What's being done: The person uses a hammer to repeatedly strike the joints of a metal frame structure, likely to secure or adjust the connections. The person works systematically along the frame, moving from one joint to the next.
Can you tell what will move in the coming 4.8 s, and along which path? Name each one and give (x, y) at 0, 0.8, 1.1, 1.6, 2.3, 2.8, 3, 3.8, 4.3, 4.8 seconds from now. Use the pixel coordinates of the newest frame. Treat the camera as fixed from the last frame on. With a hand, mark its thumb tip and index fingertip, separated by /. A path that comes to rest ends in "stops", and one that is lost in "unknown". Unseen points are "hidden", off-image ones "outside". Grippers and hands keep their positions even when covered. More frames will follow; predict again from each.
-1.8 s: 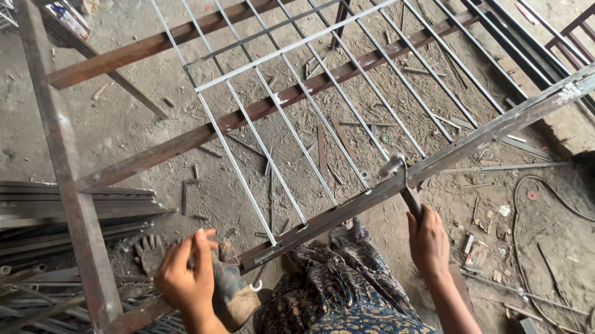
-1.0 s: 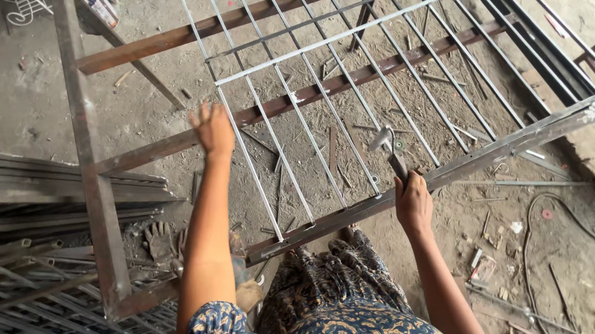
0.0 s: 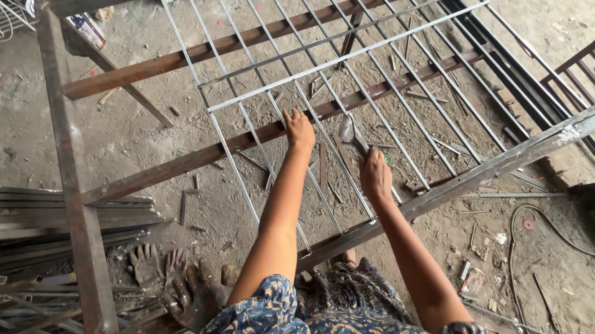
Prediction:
small paint roller with dark handle: (357, 140) (346, 124) (361, 115) (349, 98) (334, 84) (327, 76) (335, 92) (344, 96) (361, 84) (447, 169)
right hand: (361, 154)/(371, 155) (354, 138)/(364, 142) (368, 138)/(375, 133) (356, 116)/(364, 113) (343, 99)/(351, 97) (335, 90)/(344, 91) (343, 107)/(352, 103) (352, 114)/(360, 109) (373, 115)/(371, 108) (453, 196)/(457, 189)

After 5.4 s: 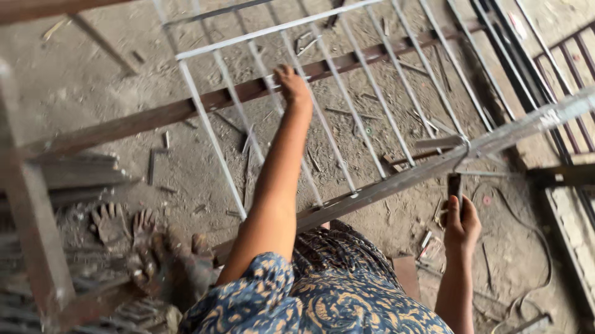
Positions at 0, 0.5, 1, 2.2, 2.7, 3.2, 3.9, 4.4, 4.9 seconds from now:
small paint roller with dark handle: (453, 171) (380, 169) (371, 173) (341, 146) (368, 200) (371, 207) (340, 143) (327, 122) (319, 119)
left hand: (292, 94)/(287, 82) (296, 47)/(291, 34) (249, 43)/(246, 31) (253, 94)/(251, 84) (260, 90)/(255, 74) (267, 82)/(262, 80) (264, 91)/(259, 79) (260, 104)/(252, 89) (261, 110)/(258, 83)
right hand: (455, 199)/(452, 194) (393, 203)/(396, 193) (378, 201)/(389, 190) (348, 167)/(360, 161) (373, 230)/(386, 219) (374, 244)/(386, 233) (346, 172)/(357, 159) (337, 150)/(344, 141) (324, 145)/(335, 135)

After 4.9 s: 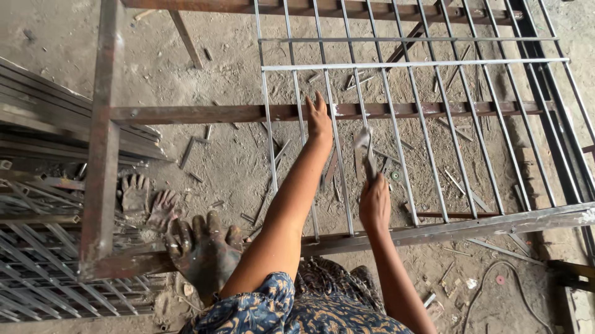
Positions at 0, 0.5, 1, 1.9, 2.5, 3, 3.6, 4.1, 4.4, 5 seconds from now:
small paint roller with dark handle: (368, 156) (363, 143) (382, 116) (364, 92) (362, 91) (373, 125) (383, 142) (476, 240) (480, 256) (501, 230)
left hand: (315, 135)/(318, 111) (318, 137)/(319, 118) (319, 141)/(320, 122) (327, 144)/(323, 118) (325, 146)/(320, 119) (324, 146)/(329, 117) (323, 142)/(327, 120) (331, 132)/(325, 119) (330, 129)/(325, 119) (320, 86)/(323, 82)
right hand: (368, 181)/(379, 175) (365, 166)/(378, 162) (382, 142)/(386, 139) (369, 114)/(377, 115) (367, 113)/(376, 112) (373, 150)/(384, 144) (381, 169)/(394, 163) (460, 262)/(457, 264) (471, 284)/(472, 284) (503, 261)/(497, 269)

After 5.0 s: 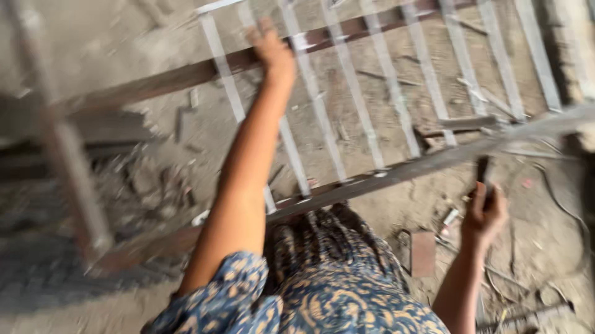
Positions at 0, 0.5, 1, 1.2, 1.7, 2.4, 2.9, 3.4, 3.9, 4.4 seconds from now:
small paint roller with dark handle: (481, 150) (441, 180) (431, 180) (421, 161) (396, 95) (380, 71) (410, 79) (395, 93) (388, 77) (388, 69)
left hand: (262, 19)/(268, 12) (262, 65)/(253, 47) (269, 71)/(262, 48) (270, 63)/(261, 51) (268, 74)/(258, 73) (256, 71)/(252, 60) (258, 74)/(252, 74) (261, 77)/(256, 76) stops
right hand: (482, 183)/(476, 192) (438, 212)/(449, 206) (425, 210)/(441, 207) (417, 188)/(435, 182) (400, 118)/(412, 117) (385, 92)/(395, 93) (409, 110)/(419, 107) (398, 121)/(414, 115) (391, 104)/(405, 98) (395, 98)/(402, 101)

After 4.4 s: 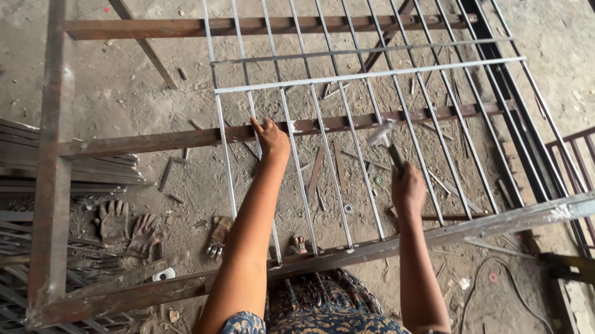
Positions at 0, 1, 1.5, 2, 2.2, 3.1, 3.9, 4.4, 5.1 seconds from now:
small paint roller with dark handle: (390, 146) (385, 107) (384, 122) (380, 101) (385, 117) (485, 241) (483, 240) (442, 257) (442, 279)
left hand: (281, 141)/(275, 137) (283, 140)/(277, 137) (284, 140)/(279, 135) (283, 139)/(277, 134) (285, 146)/(278, 142) (298, 119)/(296, 122) (363, 136)/(363, 126) (350, 139)/(343, 137) (353, 143)/(347, 140)
right hand: (395, 170)/(400, 173) (386, 131)/(398, 127) (388, 141)/(400, 137) (383, 120)/(394, 114) (385, 138)/(393, 140) (481, 271)/(471, 265) (480, 272)/(470, 267) (446, 291)/(454, 279) (441, 308)/(454, 299)

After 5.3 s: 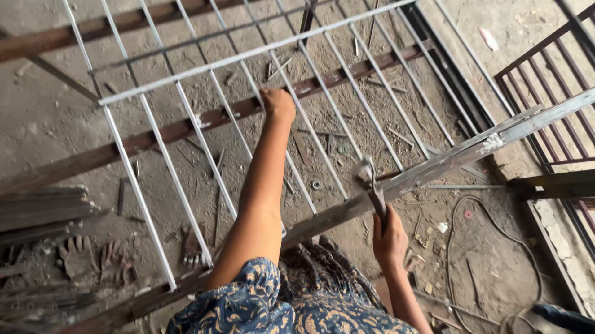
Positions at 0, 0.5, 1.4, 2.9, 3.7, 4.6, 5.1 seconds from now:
small paint roller with dark handle: (373, 189) (379, 198) (356, 151) (339, 99) (335, 88) (325, 63) (311, 57)
right hand: (378, 215)/(389, 205) (385, 224)/(396, 214) (365, 174)/(376, 166) (344, 122)/(352, 120) (343, 109)/(346, 110) (331, 88)/(338, 83) (318, 79)/(327, 73)

